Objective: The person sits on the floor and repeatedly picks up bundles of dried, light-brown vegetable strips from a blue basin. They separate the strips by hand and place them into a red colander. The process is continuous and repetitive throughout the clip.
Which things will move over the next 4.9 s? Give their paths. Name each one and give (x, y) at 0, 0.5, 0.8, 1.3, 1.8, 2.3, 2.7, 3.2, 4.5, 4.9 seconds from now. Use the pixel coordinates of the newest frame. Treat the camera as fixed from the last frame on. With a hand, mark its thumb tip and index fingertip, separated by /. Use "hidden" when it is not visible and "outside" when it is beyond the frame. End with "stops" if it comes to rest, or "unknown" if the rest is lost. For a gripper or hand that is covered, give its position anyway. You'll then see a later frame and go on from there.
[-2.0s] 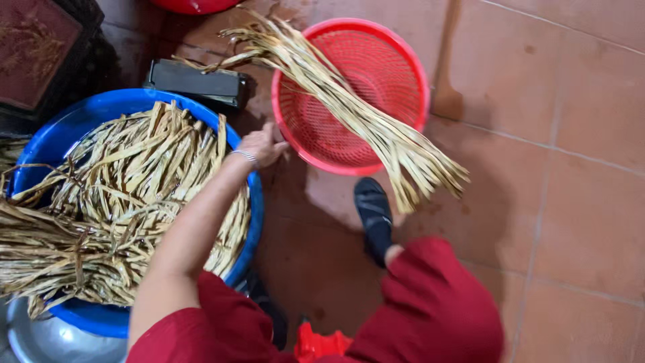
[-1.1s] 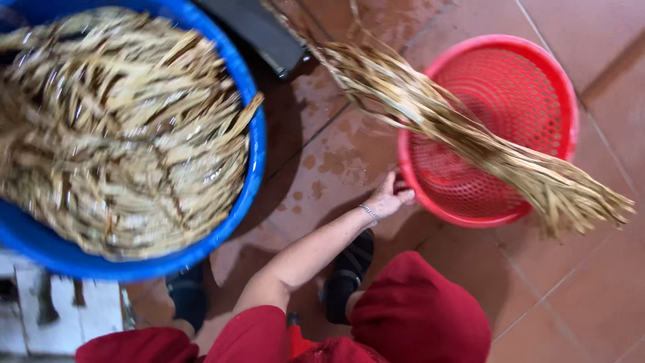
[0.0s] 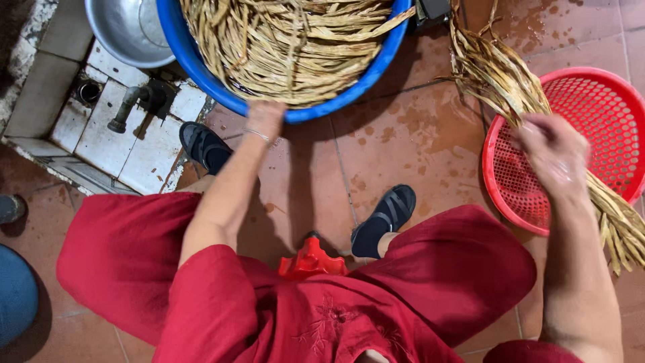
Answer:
blue plastic basin of vegetable strips: (284, 10) (312, 61) (330, 102) stops
bundle of light-brown vegetable strips: hidden hidden hidden hidden hidden hidden hidden (420, 77) (438, 87) (462, 122)
left hand: (282, 112)/(284, 110) (346, 158)/(347, 153) (372, 193)/(373, 184) (351, 146)/(365, 133) (343, 151)/(353, 125) (346, 140)/(348, 131) (324, 99)/(327, 98) (339, 143)/(342, 146) (420, 98)/(423, 111) (416, 155)/(411, 157)
right hand: (521, 130)/(518, 126) (431, 136)/(430, 122) (425, 132)/(425, 121) (378, 167)/(398, 140) (357, 172)/(367, 138) (374, 135)/(384, 134) (398, 100)/(402, 97) (426, 63)/(415, 59) (457, 49)/(441, 54) (563, 44)/(571, 49)

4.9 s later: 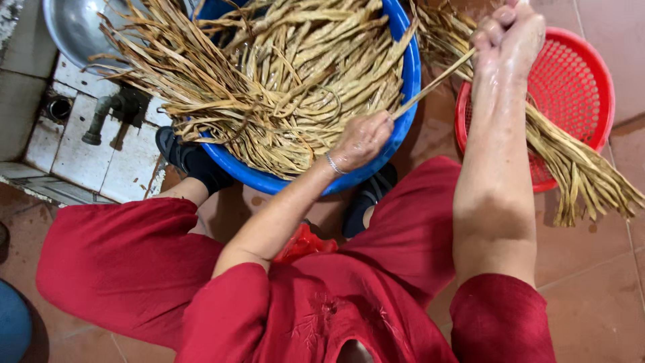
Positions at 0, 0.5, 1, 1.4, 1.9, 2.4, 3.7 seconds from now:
bundle of light-brown vegetable strips: (428, 89) (418, 102) (408, 120) (423, 91) (396, 104) (400, 79) (380, 76)
left hand: (389, 124)/(384, 127) (318, 149)/(316, 147) (266, 160)/(266, 157) (331, 117)/(326, 110) (344, 44)/(350, 31) (327, 133)/(335, 125) (351, 33)/(357, 38)
right hand: (510, 3)/(518, 6) (612, 11)/(599, 20) (590, 25)/(571, 36) (516, 5)/(506, 19) (401, 26)/(383, 52) (439, 2)/(421, 4) (370, 34)/(367, 26)

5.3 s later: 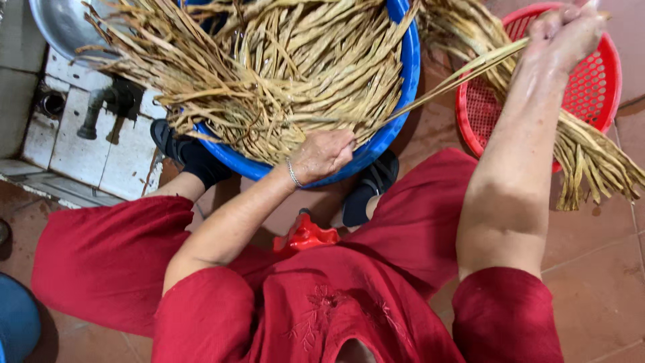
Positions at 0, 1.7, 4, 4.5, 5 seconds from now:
bundle of light-brown vegetable strips: (433, 93) (411, 71) (430, 53) (427, 59) (422, 67)
left hand: (347, 145)/(347, 144) (304, 121)/(309, 121) (294, 157)/(293, 151) (340, 150)/(340, 142) (347, 121)/(347, 118)

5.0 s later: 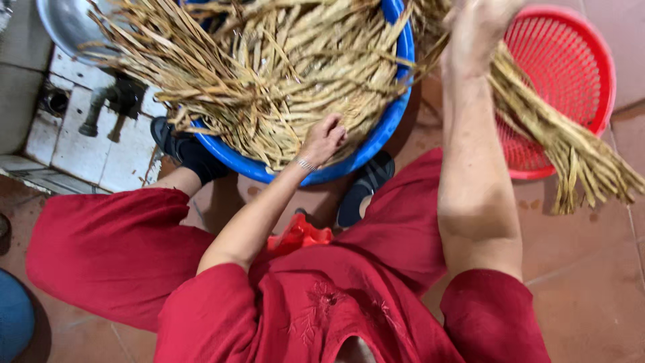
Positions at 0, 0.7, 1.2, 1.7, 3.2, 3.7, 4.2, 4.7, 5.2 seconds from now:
bundle of light-brown vegetable strips: (418, 69) (378, 32) (385, 37) (386, 41) (387, 59) (393, 60) (401, 62) (375, 49) (373, 41)
left hand: (345, 123)/(345, 120) (362, 35)/(367, 39) (353, 28)/(358, 30) (373, 31)/(381, 46) (286, 134)/(284, 122) (348, 156)/(348, 153) (340, 88)/(344, 93) (356, 12)/(366, 32) (357, 12)/(369, 16)
right hand: outside outside/(366, 0) outside outside/(376, 10) unknown

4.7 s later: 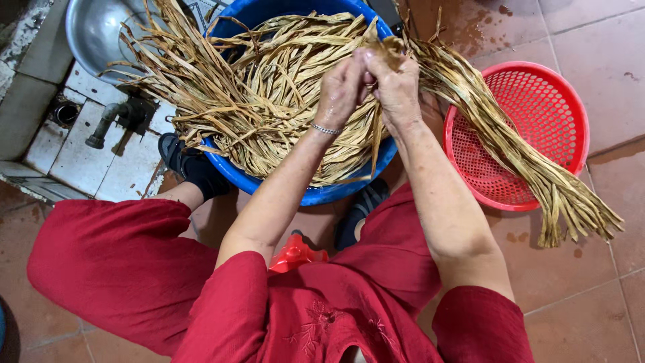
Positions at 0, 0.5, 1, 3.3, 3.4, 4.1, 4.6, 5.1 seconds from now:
bundle of light-brown vegetable strips: (375, 91) (374, 84) (381, 86) hidden hidden (389, 87) (416, 100) (432, 99)
left hand: (360, 59)/(367, 75) (360, 58)/(371, 63) (375, 62)/(381, 68) (376, 157)/(381, 150) (370, 151)/(376, 143) (380, 65)/(384, 64) (371, 141)/(366, 145) (308, 165)/(305, 164)
right hand: (368, 56)/(364, 61) (369, 54)/(363, 51) (382, 45)/(372, 45) unknown

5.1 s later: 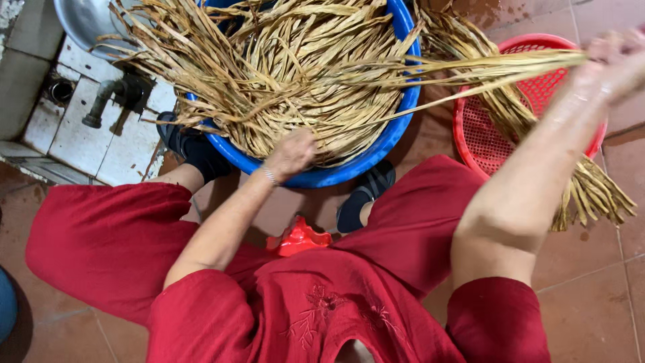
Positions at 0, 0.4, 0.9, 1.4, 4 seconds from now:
bundle of light-brown vegetable strips: (443, 75) (443, 75) (451, 52) (352, 68) (597, 147)
left hand: (311, 146)/(307, 144) (300, 141)/(297, 121) (413, 89)/(411, 83) (264, 76)/(268, 73) (441, 25)/outside
right hand: outside/(644, 23) (638, 17)/(621, 35) outside (454, 5)/outside outside

